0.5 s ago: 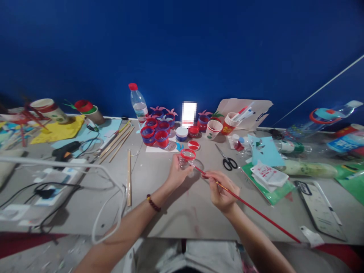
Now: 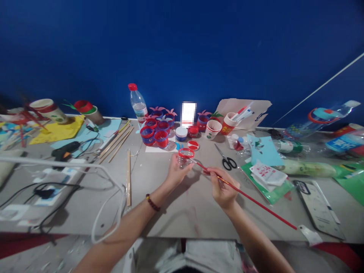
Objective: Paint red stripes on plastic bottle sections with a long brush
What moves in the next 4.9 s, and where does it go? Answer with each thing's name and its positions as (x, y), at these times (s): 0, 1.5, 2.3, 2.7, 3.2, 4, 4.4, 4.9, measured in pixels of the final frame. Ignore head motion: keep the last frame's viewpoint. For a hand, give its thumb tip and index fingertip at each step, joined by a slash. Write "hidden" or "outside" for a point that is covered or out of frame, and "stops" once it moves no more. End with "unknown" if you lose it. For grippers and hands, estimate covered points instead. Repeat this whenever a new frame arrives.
long red paintbrush: (243, 193) (241, 207) (243, 194) (246, 190) (244, 196) (240, 199) (244, 196) (246, 192)

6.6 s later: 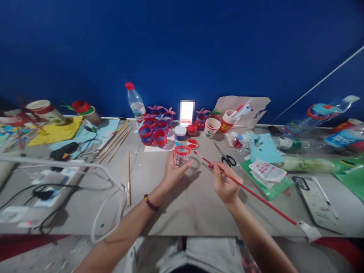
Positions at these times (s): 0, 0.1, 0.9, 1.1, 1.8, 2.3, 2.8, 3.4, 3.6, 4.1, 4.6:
long red paintbrush: (245, 188) (246, 188) (238, 201) (238, 202) (242, 195) (246, 188) (244, 191) (239, 204) (237, 202) (238, 198) (242, 189)
right hand: (217, 167)/(211, 168) (217, 167)/(212, 167) (209, 175)/(202, 174) (208, 176)/(201, 176) (211, 172)/(204, 172) (217, 167)/(212, 167) (214, 169)/(209, 169) (208, 177)/(201, 177) (206, 178)/(199, 178) (210, 174)/(202, 173) (215, 168)/(209, 168)

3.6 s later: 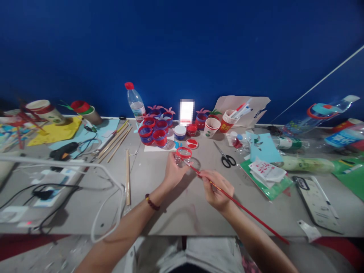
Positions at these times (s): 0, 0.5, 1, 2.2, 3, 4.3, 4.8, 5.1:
long red paintbrush: (237, 202) (237, 198) (242, 189) (236, 207) (242, 195) (244, 193) (247, 188) (251, 187)
right hand: (206, 177)/(199, 178) (209, 173)/(202, 173) (215, 168)/(209, 168) (207, 178)/(200, 176) (212, 174)/(204, 174) (212, 174)/(207, 172) (215, 171)/(210, 169) (221, 168)/(216, 166)

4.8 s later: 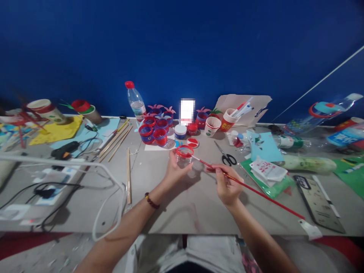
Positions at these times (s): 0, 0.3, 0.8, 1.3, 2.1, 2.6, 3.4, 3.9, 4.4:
long red paintbrush: (247, 187) (251, 186) (248, 187) (244, 186) (248, 181) (246, 186) (244, 182) (245, 182) (247, 176)
left hand: (193, 163)/(183, 151) (191, 160)/(185, 149) (190, 157)/(186, 152) (194, 161)/(184, 155) (185, 155)/(188, 154) (192, 159)/(183, 153) (188, 156)/(188, 155) (192, 161)/(188, 154) (182, 156)/(188, 156)
right hand: (216, 170)/(211, 168) (222, 167)/(217, 165) (218, 170)/(213, 168) (213, 169)/(208, 167) (218, 164)/(215, 163) (214, 168)/(210, 166) (216, 166)/(212, 165) (215, 167)/(211, 165) (221, 161)/(217, 162)

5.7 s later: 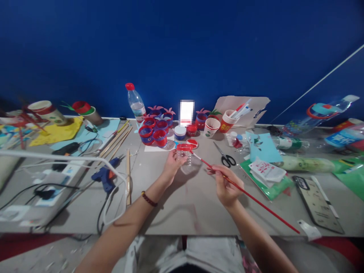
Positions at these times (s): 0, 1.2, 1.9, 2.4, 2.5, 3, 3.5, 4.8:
clear plastic bottle section with red rim: (184, 155) (183, 156) (193, 170) (194, 167) (194, 167) (189, 164) (191, 164) (186, 162)
long red paintbrush: (245, 193) (237, 188) (224, 182) (218, 178) (217, 179) (220, 180) (219, 188) (236, 182)
left hand: (188, 157)/(181, 152) (186, 159)/(172, 145) (191, 166)/(185, 148) (193, 164)/(189, 152) (195, 166)/(190, 152) (196, 174)/(192, 149) (197, 175)/(193, 149) (194, 165)/(185, 154)
right hand: (216, 173)/(210, 171) (220, 168)/(212, 163) (203, 168)/(203, 158) (199, 169)/(203, 155) (199, 169)/(204, 155) (203, 167)/(206, 158) (200, 171)/(200, 168) (217, 166)/(211, 161)

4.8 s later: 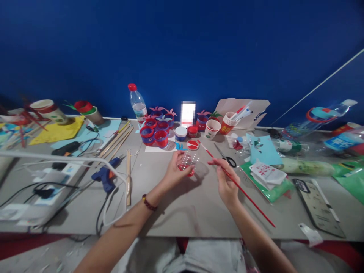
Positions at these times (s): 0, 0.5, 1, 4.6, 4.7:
long red paintbrush: (237, 184) (240, 178) (240, 181) (235, 191) (235, 192)
right hand: (218, 167)/(212, 162) (215, 166)/(210, 166) (213, 167)/(208, 166) (210, 171)/(203, 169) (210, 171)/(203, 169)

